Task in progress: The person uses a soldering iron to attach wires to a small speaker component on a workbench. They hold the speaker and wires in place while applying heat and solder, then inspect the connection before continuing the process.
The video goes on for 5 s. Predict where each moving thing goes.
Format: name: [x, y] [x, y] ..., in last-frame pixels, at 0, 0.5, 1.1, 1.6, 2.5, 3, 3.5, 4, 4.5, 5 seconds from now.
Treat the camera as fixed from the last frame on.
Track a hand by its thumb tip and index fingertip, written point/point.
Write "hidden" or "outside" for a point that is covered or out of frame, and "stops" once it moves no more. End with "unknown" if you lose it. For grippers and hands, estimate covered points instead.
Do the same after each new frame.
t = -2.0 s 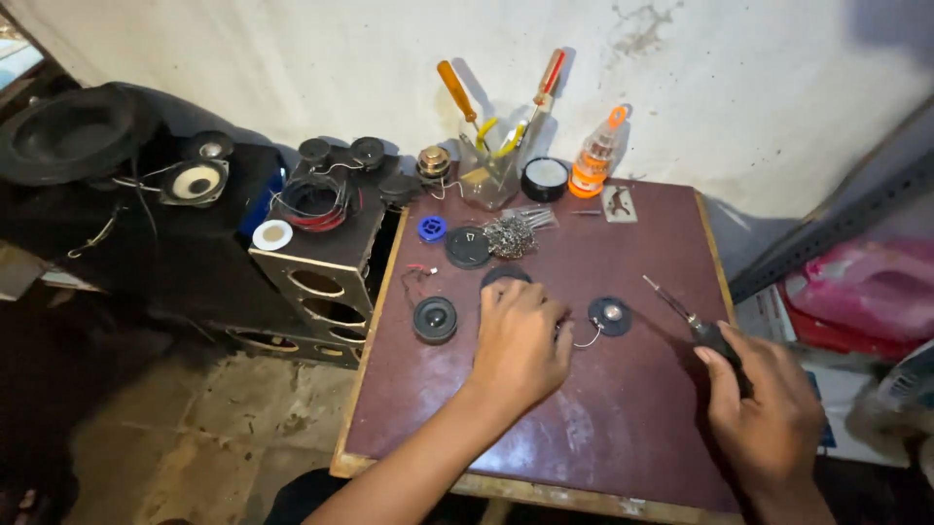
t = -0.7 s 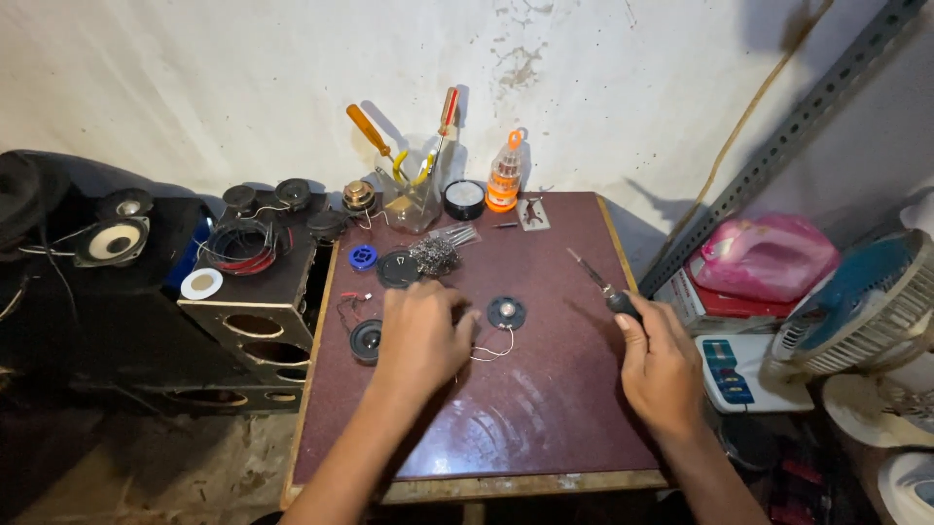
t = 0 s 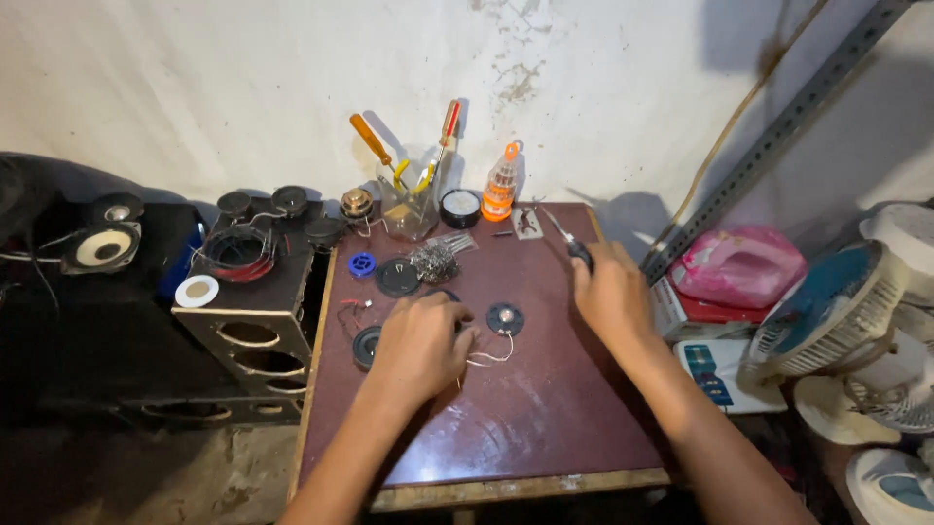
soldering iron with black and blue handle: [581, 255] [556, 234] [574, 227] [569, 231] [577, 239] stops
small round speaker with white wire: [505, 318] [505, 318] [505, 318] [505, 318] [501, 312] [507, 308] [518, 294] [523, 305] [501, 280] [497, 282]
thin red wire: hidden hidden hidden hidden [484, 345] [486, 351] [488, 358] [491, 367] [486, 351] [481, 355]
left hand: [471, 333]/[466, 322] [461, 326]/[456, 316] [466, 323]/[461, 314] [464, 317]/[460, 309] [463, 304]/[462, 300] [471, 309]/[468, 305] [493, 304]/[496, 292] [500, 303]/[521, 281] [469, 289]/[491, 252] [462, 289]/[497, 258]
right hand: [574, 266]/[585, 257] [554, 246]/[568, 243] [569, 244]/[583, 228] [563, 246]/[576, 239] [507, 322]/[506, 306] [508, 314]/[509, 304] [517, 308]/[517, 287] [514, 323]/[513, 300] [531, 308]/[529, 301] [504, 329]/[502, 325]

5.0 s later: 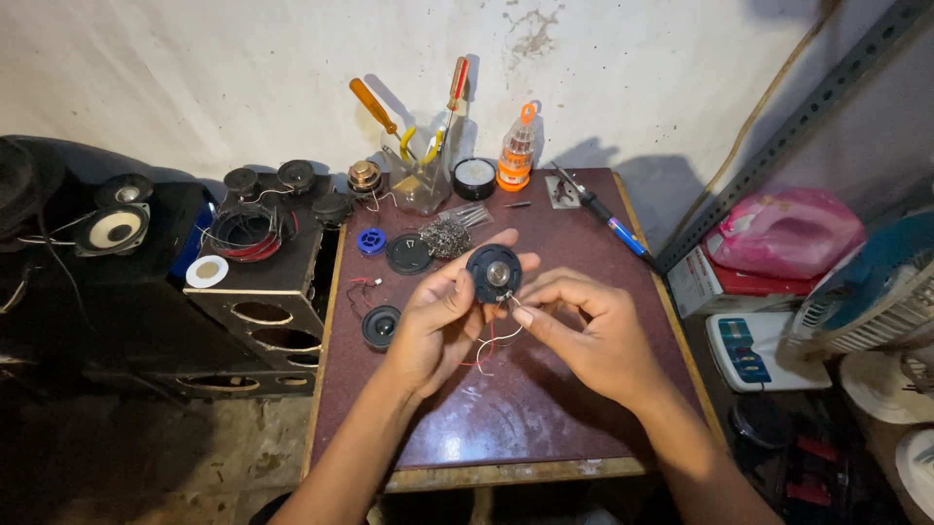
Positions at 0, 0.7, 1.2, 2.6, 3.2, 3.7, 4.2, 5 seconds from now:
small round speaker with white wire: [495, 273] [479, 268] [481, 274] [534, 295] [544, 281] [540, 281] [520, 296] [465, 269]
thin red wire: [492, 340] [470, 350] [474, 345] [506, 340] hidden hidden hidden [480, 335]
left hand: [468, 272]/[509, 235] [445, 265]/[494, 233] [452, 269]/[502, 237] [492, 270]/[520, 247] [525, 305]/[522, 300] [525, 298]/[521, 291] [502, 255]/[506, 311] [434, 247]/[488, 242]
right hand: [516, 314]/[515, 308] [515, 326]/[517, 325] [534, 302]/[533, 297] [535, 325]/[535, 263] [543, 308]/[544, 251] [542, 306]/[537, 255] [523, 327]/[526, 264] [554, 262]/[548, 241]

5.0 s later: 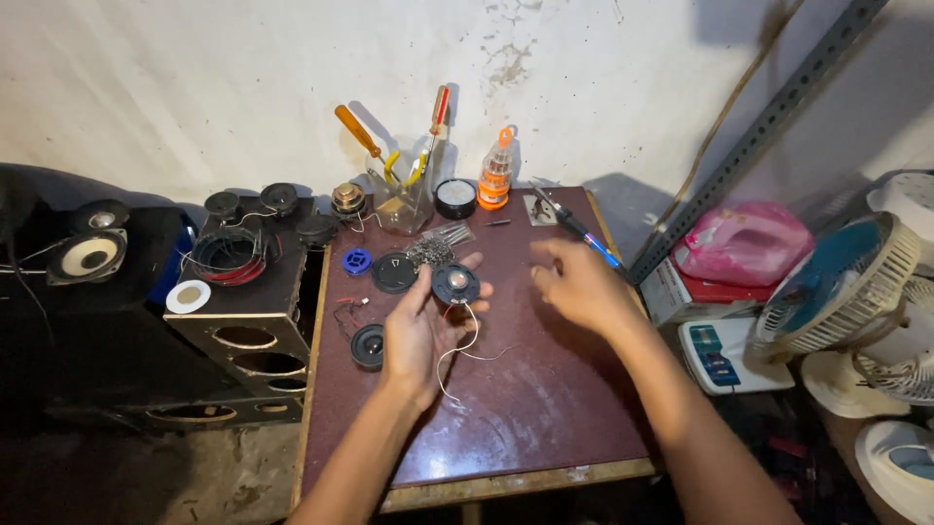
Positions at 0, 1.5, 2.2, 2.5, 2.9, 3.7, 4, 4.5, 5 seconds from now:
small round speaker with white wire: [455, 284] [520, 323] [494, 301] [487, 301] [490, 300] [492, 296] [492, 297] [507, 306] [512, 313]
thin red wire: [470, 349] hidden [488, 361] [479, 366] [483, 371] [501, 375] [502, 376] [513, 381] [517, 376]
left hand: [424, 264]/[474, 258] [504, 298]/[522, 271] [467, 283]/[502, 243] [456, 280]/[501, 244] [457, 279]/[499, 242] [461, 281]/[493, 242] [460, 280]/[498, 244] [481, 295]/[523, 267] [488, 304]/[528, 268]
right hand: [537, 276]/[530, 256] [526, 340]/[520, 294] [519, 354]/[518, 343] [517, 356]/[516, 360] [521, 356]/[521, 360] [540, 342]/[534, 352] [540, 335]/[533, 342] [543, 340]/[535, 325] [551, 332]/[546, 326]

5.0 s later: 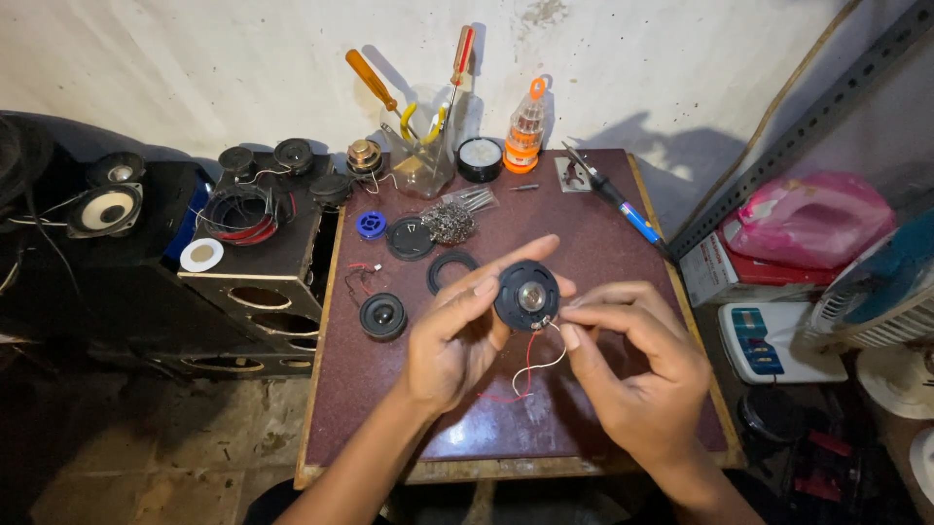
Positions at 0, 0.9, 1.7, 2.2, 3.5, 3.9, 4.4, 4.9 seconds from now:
small round speaker with white wire: [527, 296] [536, 297] [539, 301] [542, 319] [637, 267] [629, 263] [551, 309] [542, 306]
thin red wire: [528, 367] [541, 370] [543, 369] [514, 378] [522, 325] [523, 348] [512, 312] [515, 302]
left hand: [499, 285]/[549, 243] [513, 294]/[552, 243] [516, 301]/[556, 258] [530, 298]/[564, 252] [518, 334]/[513, 334] [515, 356]/[503, 353] [496, 312]/[497, 309] [501, 303]/[504, 305]
right hand: [570, 321]/[566, 313] [566, 315]/[564, 315] [566, 318]/[565, 315] [571, 349]/[565, 277] [626, 299]/[641, 235] [616, 292]/[638, 242] [554, 331]/[551, 287] [547, 317]/[546, 294]

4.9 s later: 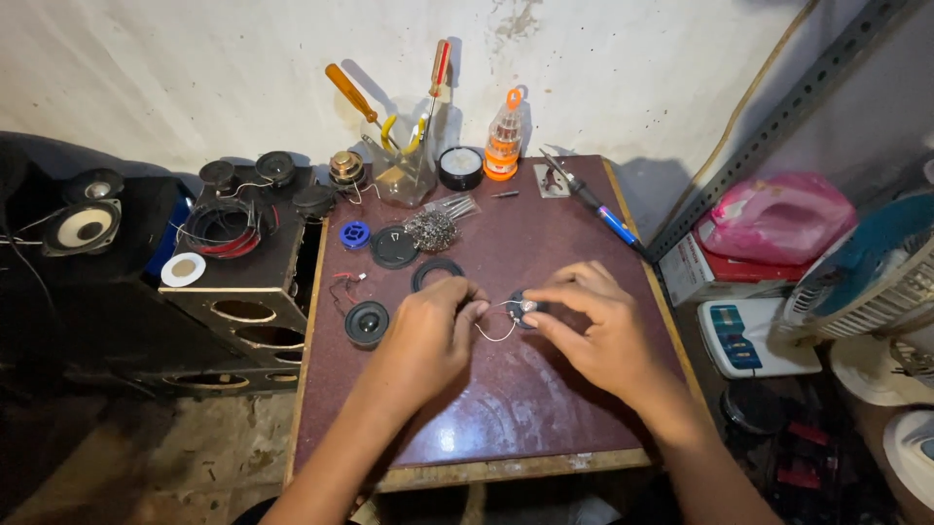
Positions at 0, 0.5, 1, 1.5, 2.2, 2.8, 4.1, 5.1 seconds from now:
soldering iron with black and blue handle: [591, 200] [591, 200] [591, 200] [591, 200] [591, 200] [591, 199] [611, 331] [598, 333]
thin red wire: [496, 305] [505, 315] [513, 307] [517, 301] [521, 300] [484, 294] [501, 317] [503, 318]
left hand: [482, 306]/[485, 308] [504, 327]/[507, 318] [504, 315]/[508, 315] [508, 303]/[509, 309] [513, 310]/[513, 310] [477, 298]/[483, 293] [495, 328]/[499, 329] [494, 328]/[499, 332]
right hand: [528, 319]/[525, 296] [528, 313]/[524, 309] [529, 304]/[527, 303] [532, 299]/[528, 300] [531, 301]/[533, 295] [587, 213]/[602, 193] [621, 350]/[620, 322] [618, 350]/[614, 327]

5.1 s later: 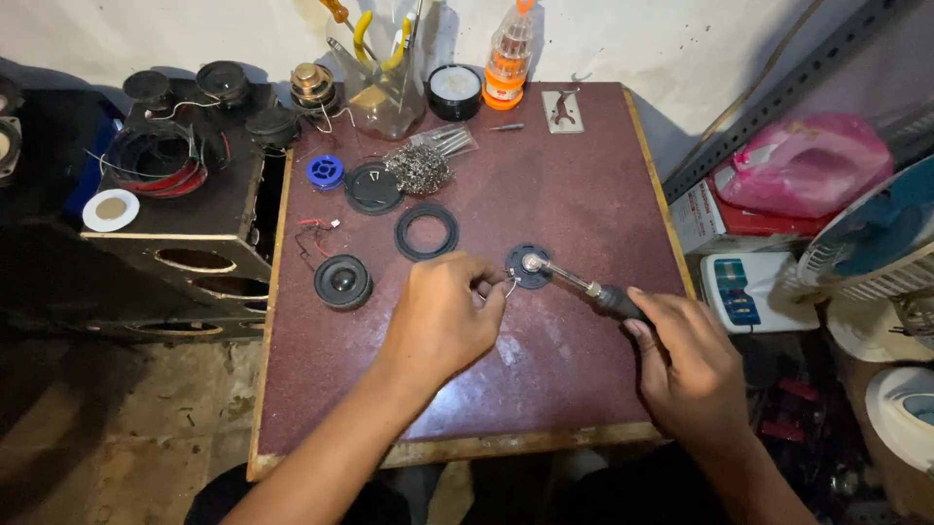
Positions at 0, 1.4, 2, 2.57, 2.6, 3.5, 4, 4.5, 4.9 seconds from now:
soldering iron with black and blue handle: [620, 303] [605, 315] stops
right hand: [636, 319]/[634, 293] [622, 329]/[619, 304] stops

